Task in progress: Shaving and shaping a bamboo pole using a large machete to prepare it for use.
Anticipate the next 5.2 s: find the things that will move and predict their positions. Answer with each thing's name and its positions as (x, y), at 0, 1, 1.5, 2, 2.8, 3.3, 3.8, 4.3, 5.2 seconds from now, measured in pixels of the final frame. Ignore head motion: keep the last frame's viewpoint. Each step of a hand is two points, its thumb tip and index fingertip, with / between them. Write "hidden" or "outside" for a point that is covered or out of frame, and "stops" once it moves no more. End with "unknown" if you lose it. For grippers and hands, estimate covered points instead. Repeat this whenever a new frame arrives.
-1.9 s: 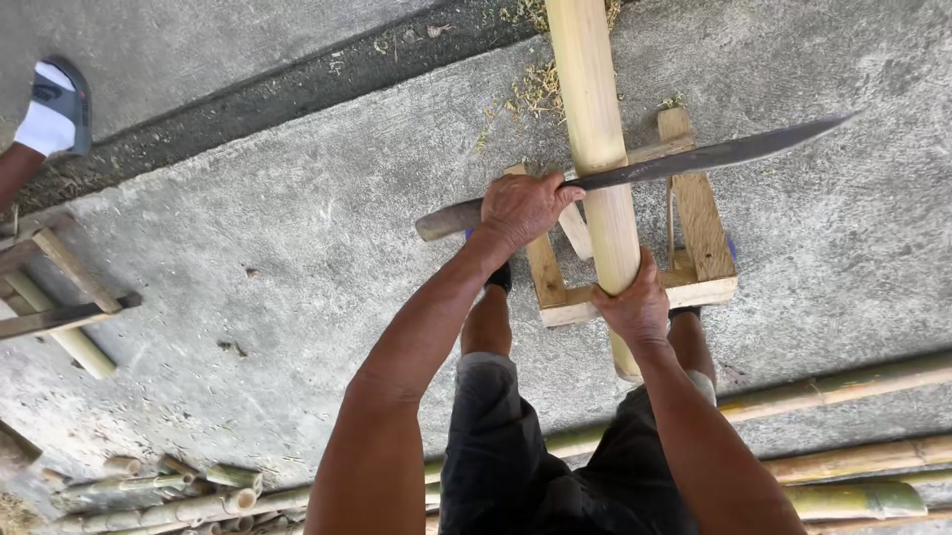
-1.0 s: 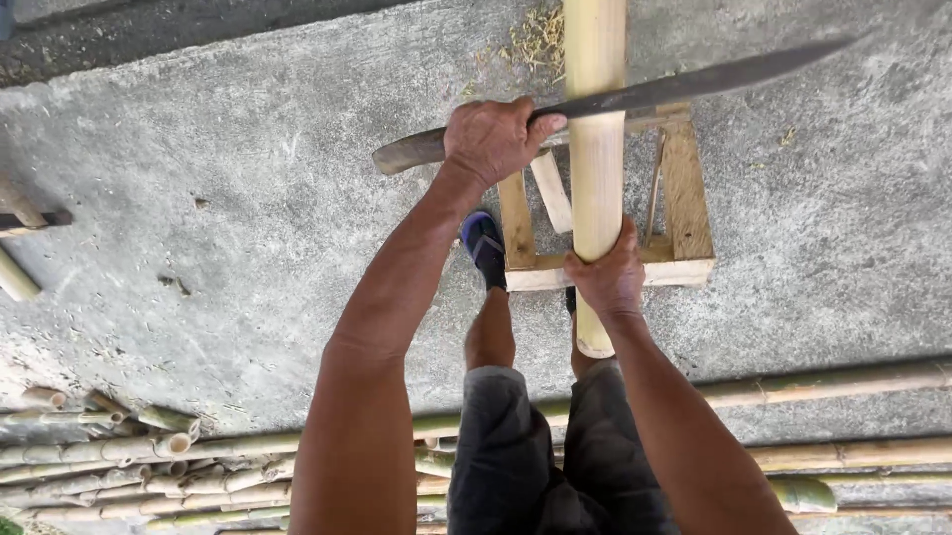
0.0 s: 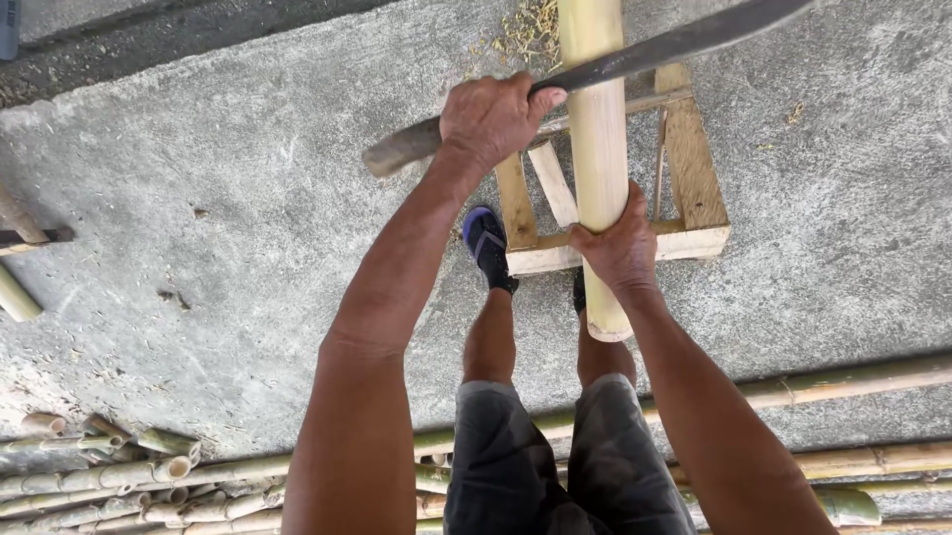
large machete: (595, 70) (610, 70) outside (611, 71) (592, 41) (600, 96) (587, 6) (609, 49) outside
pale shaved bamboo pole: (598, 149) (592, 129) (583, 135) (585, 131) (579, 134) (580, 137) (582, 140) (591, 134) (591, 138)
left hand: (555, 92)/(520, 104) (570, 104)/(543, 120) outside/(500, 21) (570, 98)/(530, 113) (560, 52)/(514, 71) (579, 109)/(535, 114) (564, 37)/(523, 62) (577, 79)/(531, 87) (560, 29)/(518, 50)
right hand: (577, 229)/(626, 181) (575, 223)/(635, 172) (566, 231)/(601, 179) (572, 299)/(626, 259) (577, 297)/(621, 260) (575, 299)/(619, 262) (578, 300)/(622, 262) stops

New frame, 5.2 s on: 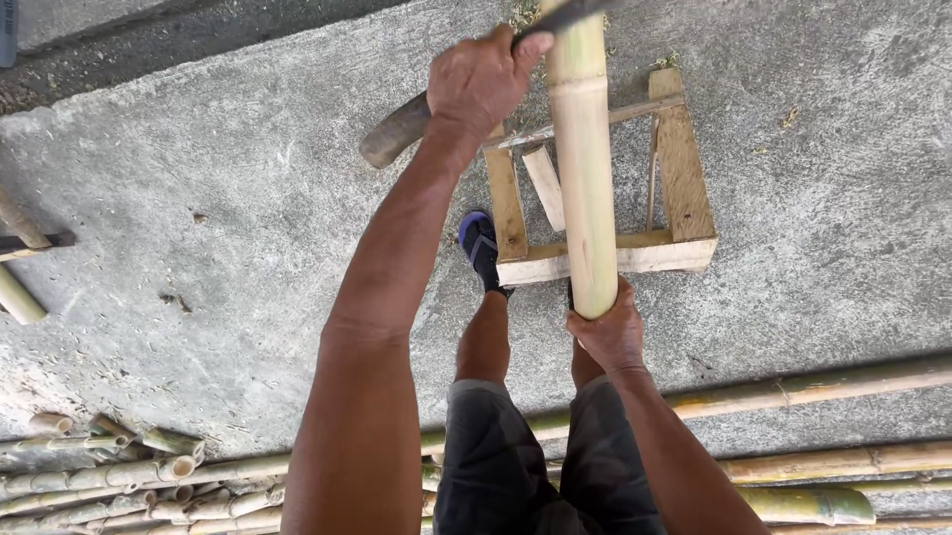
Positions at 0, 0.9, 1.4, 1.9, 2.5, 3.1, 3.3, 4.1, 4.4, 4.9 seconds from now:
large machete: (571, 12) (543, 18) (546, 55) (531, 100) (572, 55) (579, 51) (571, 39) (596, 119) (365, 120) (376, 113)
left hand: (546, 49)/(507, 67) (533, 39)/(502, 61) (514, 89)/(486, 107) (498, 131)/(469, 142) (542, 83)/(506, 87) (550, 80)/(512, 84) (547, 62)/(511, 70) (568, 133)/(530, 138) (495, 18)/(484, 9) (539, 43)/(499, 50)

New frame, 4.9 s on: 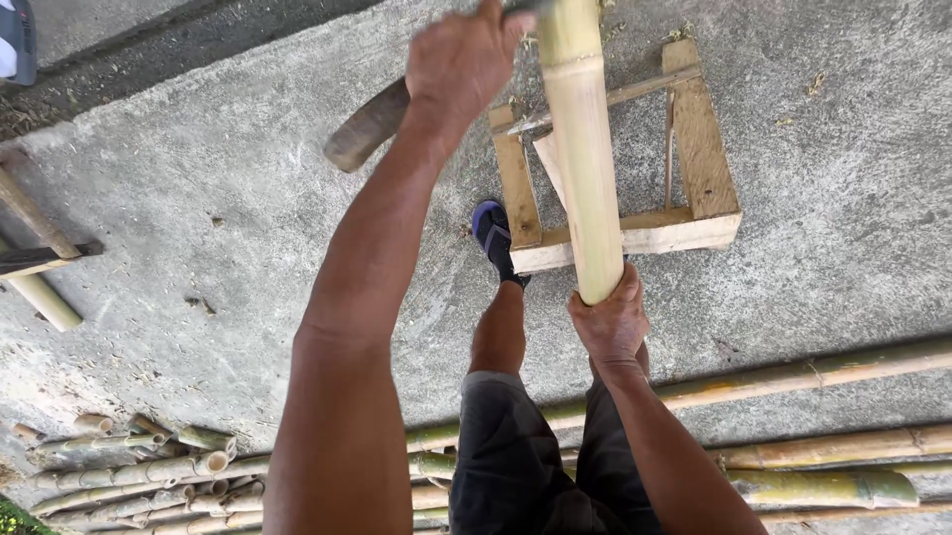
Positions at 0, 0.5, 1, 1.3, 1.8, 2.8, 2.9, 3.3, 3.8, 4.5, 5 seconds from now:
large machete: (372, 122) (377, 138) (583, 27) (565, 15) (377, 105) (565, 15) (369, 87) (377, 120) (581, 19) (553, 6) (578, 9)
pale shaved bamboo pole: (583, 143) (583, 143) (588, 142) (591, 140) (606, 140) (594, 137) (596, 133) (592, 139) (593, 142) (586, 136) (584, 140)
left hand: (532, 41)/(493, 49) (520, 14)/(485, 35) (557, 61)/(519, 69) (552, 45)/(516, 51) outside (548, 37)/(513, 44) outside/(503, 9) (528, 4)/(505, 20) (558, 43)/(524, 42) (558, 33)/(523, 33) (561, 40)/(523, 46)

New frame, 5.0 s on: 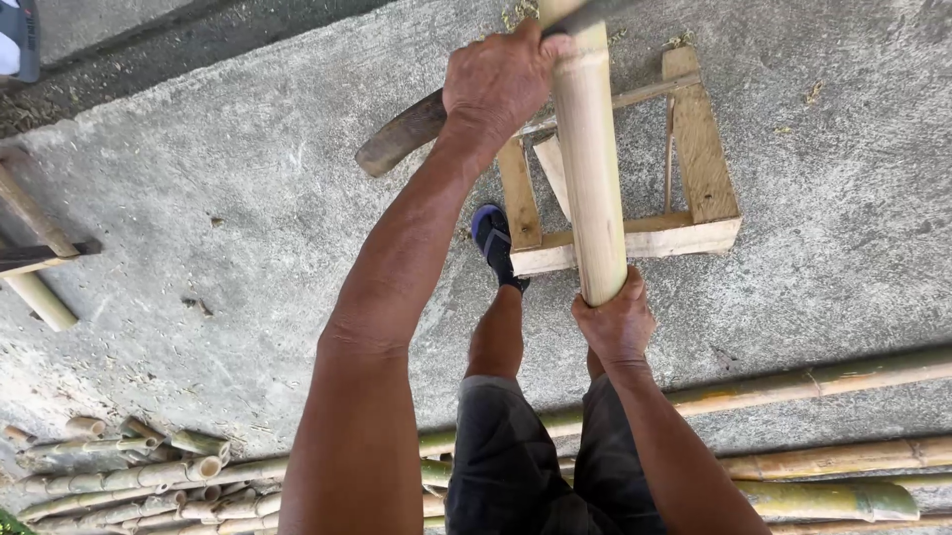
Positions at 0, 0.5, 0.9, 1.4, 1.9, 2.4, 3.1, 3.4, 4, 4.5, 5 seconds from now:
large machete: (585, 15) (597, 44) (595, 54) (585, 42) (569, 3) (602, 95) (582, 6) outside (585, 2) (576, 8) (591, 12)
left hand: (568, 46)/(529, 51) (566, 66)/(533, 76) (566, 89)/(530, 96) (550, 57)/(509, 73) (554, 53)/(512, 63) (575, 109)/(544, 105) (553, 48)/(519, 61) (552, 27)/(520, 46) (561, 38)/(526, 50) (567, 34)/(536, 47) (562, 42)/(523, 45)

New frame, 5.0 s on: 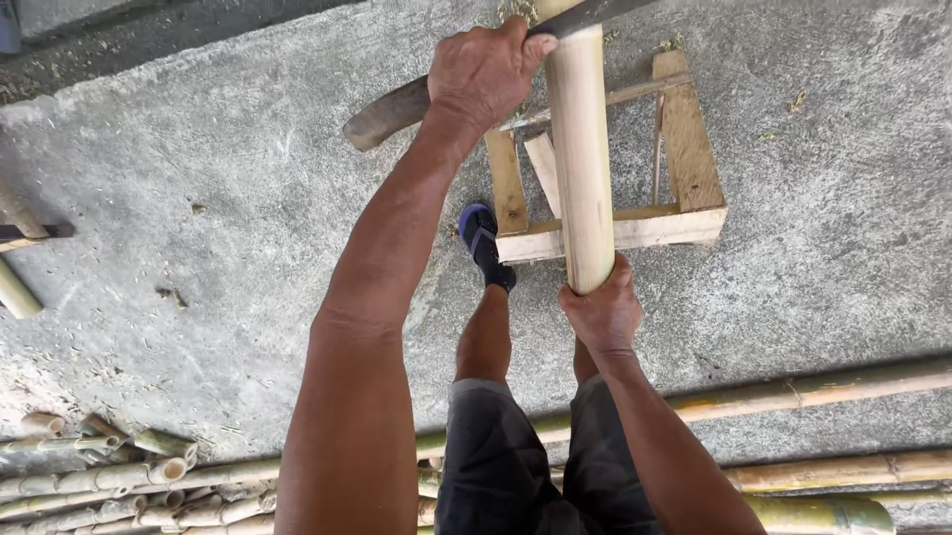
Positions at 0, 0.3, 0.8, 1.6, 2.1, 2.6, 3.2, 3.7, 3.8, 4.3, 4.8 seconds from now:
large machete: (580, 16) (585, 26) (583, 23) outside outside (596, 50) (389, 107) (588, 28) (390, 117) (580, 11) (596, 89)
pale shaved bamboo pole: (580, 135) (579, 134) (580, 139) (589, 136) (590, 133) (593, 133) (592, 133) (590, 135) (588, 134) (593, 132) (602, 139)
left hand: (551, 44)/(514, 47) (553, 48)/(515, 44) (557, 43)/(521, 47) (544, 7)/(512, 39) (545, 20)/(517, 28) (562, 60)/(528, 70) outside/(512, 10) (560, 53)/(522, 62) (532, 14)/(518, 4) (553, 37)/(520, 45) (565, 118)/(535, 133)
right hand: (570, 286)/(621, 252) (571, 286)/(620, 252) (569, 287)/(620, 253) (574, 293)/(622, 258) (573, 290)/(623, 256) (578, 287)/(626, 256) (576, 288)/(624, 254) (574, 289)/(625, 256) (574, 287)/(625, 257) (577, 285)/(628, 254) (583, 302)/(629, 265)

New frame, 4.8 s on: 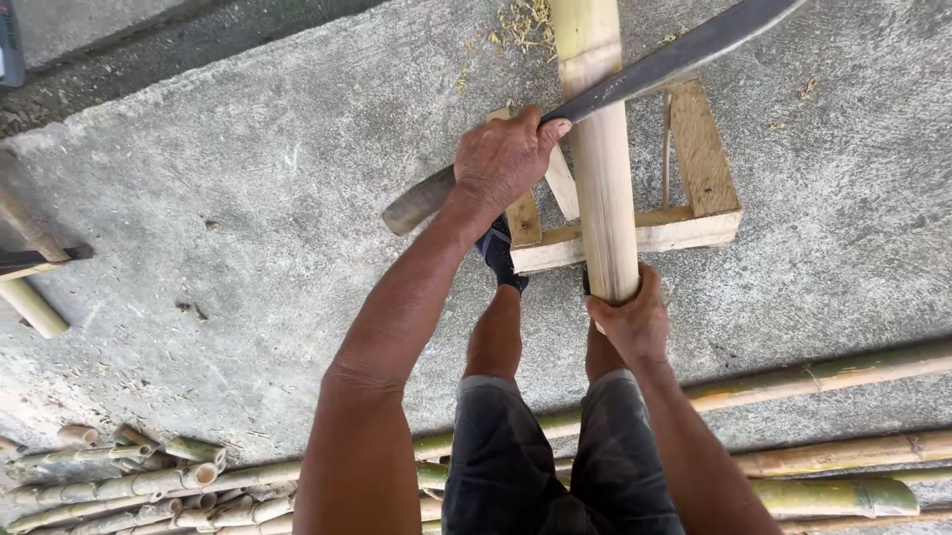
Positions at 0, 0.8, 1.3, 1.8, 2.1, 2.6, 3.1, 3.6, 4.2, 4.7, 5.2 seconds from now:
large machete: (595, 97) (382, 126) (568, 11) (598, 43) (575, 12) (581, 12) (590, 29) (559, 16) (595, 85) (582, 126) hidden
left hand: (566, 127)/(535, 141) outside/(495, 2) (550, 49)/(521, 66) (565, 63)/(532, 69) (556, 27)/(529, 40) (563, 38)/(532, 43) (560, 44)/(527, 51) (565, 52)/(534, 58) (565, 115)/(535, 126) (549, 148)/(523, 165) unknown
right hand: (588, 305)/(632, 266) (584, 298)/(636, 267) (585, 297)/(636, 267) (587, 295)/(638, 265) (585, 293)/(635, 261) (583, 294)/(633, 262) (586, 291)/(634, 260) (584, 293)/(633, 259) (584, 290)/(634, 261) (585, 275)/(630, 253) (587, 282)/(633, 257)

